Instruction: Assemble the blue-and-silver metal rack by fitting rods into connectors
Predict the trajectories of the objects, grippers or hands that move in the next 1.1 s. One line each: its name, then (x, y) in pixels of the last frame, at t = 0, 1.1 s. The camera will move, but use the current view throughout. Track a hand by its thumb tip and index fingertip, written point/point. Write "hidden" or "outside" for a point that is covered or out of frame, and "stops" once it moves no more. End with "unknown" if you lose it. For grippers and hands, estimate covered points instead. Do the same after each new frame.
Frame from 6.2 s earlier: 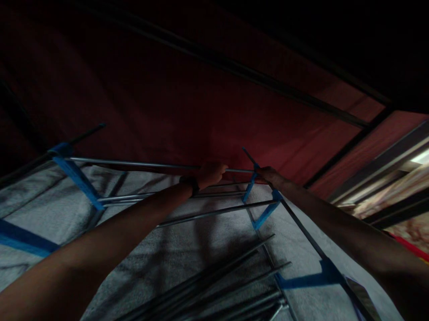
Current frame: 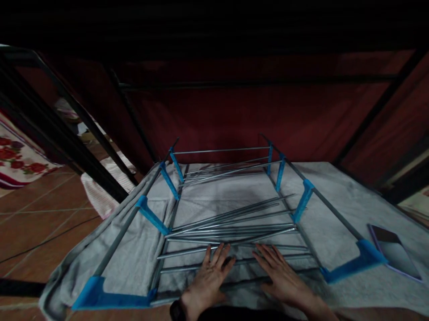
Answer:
bundle of metal rods: (228, 232) (236, 228)
left hand: (224, 300)/(238, 259) (214, 249)/(221, 220)
right hand: (268, 282)/(253, 253) (240, 234)/(234, 213)

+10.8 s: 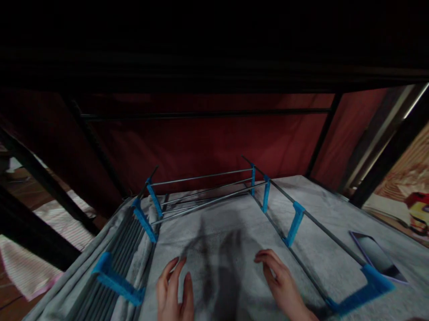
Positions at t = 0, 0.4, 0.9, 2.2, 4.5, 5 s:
blue-and-silver rack frame: (214, 232) (214, 232) (215, 221) (215, 226) (207, 228) (209, 229)
silver metal rod: (210, 202) (210, 202) (209, 203) (217, 268) hidden hidden
right hand: (264, 266)/(254, 266) (250, 210)/(247, 206) (266, 183)/(266, 182) (265, 194)/(267, 191) (252, 198)/(251, 197) (251, 196)/(252, 196)

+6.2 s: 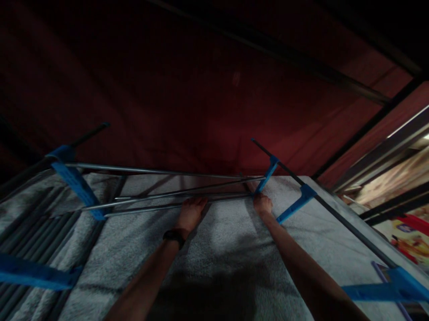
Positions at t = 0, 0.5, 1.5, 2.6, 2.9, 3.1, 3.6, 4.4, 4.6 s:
silver metal rod: (184, 205) (182, 205) (178, 205) (190, 205) (191, 205) (192, 206) (191, 205) (195, 212) (195, 212)
silver metal rod: (181, 195) (181, 195) (181, 195) (181, 195) (181, 195) (181, 195) (181, 195) (194, 217) (196, 223)
right hand: (259, 197)/(258, 200) (270, 231)/(267, 224) (272, 228)/(271, 229) (193, 198)/(191, 196) (194, 194)/(187, 192) (195, 195)/(192, 193) (196, 191)/(190, 190) (202, 219)/(198, 218) (197, 226)/(193, 226)

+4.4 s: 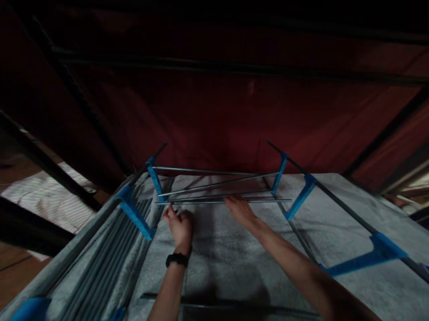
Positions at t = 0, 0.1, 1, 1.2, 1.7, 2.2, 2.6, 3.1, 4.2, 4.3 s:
blue-and-silver rack frame: (218, 227) (218, 227) (224, 232) (224, 233) (225, 233) (225, 234) (225, 235) (225, 231) (225, 224) (225, 224)
silver metal rod: (221, 202) (223, 206) (229, 223) (231, 223) (233, 228) (233, 229) (228, 228) (224, 229) (222, 224) (222, 223)
left hand: (181, 214)/(174, 203) (177, 222)/(169, 212) (151, 242)/(153, 238) (150, 241)/(152, 239) (151, 242)/(152, 239) (152, 241)/(153, 238) (153, 244)/(153, 237) (203, 237)/(203, 223) (247, 224)/(258, 216) (247, 224)/(258, 215)
right hand: (227, 205)/(225, 205) (224, 209)/(221, 210) (233, 227)/(226, 224) (236, 226)/(228, 223) (237, 232)/(227, 230) (237, 233)/(226, 230) (233, 231)/(225, 229) (233, 232)/(226, 227) unknown

